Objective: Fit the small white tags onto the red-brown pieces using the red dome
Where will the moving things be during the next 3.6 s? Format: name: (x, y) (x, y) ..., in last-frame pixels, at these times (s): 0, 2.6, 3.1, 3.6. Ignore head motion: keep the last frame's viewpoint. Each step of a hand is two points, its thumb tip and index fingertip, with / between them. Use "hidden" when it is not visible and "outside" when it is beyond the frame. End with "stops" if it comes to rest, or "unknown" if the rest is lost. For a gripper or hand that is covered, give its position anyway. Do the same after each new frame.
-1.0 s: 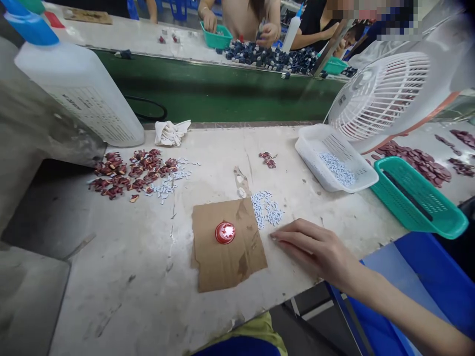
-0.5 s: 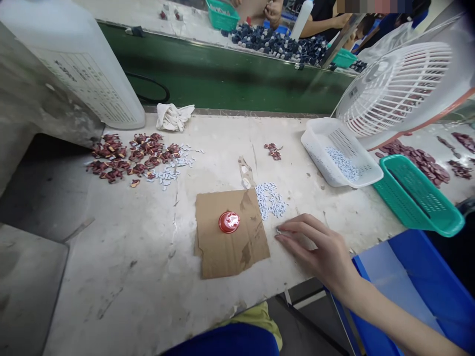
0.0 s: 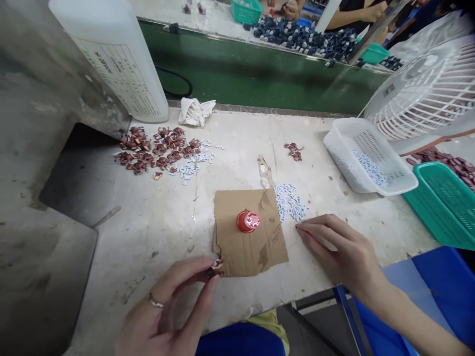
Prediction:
red-brown piece: (216, 267) hidden hidden (237, 277)
small white tag: (297, 227) (259, 220) (266, 255) (246, 274)
right hand: (309, 235)/(299, 232) (274, 225)/(262, 224) (272, 256)/(267, 262) (256, 280)/(247, 280)

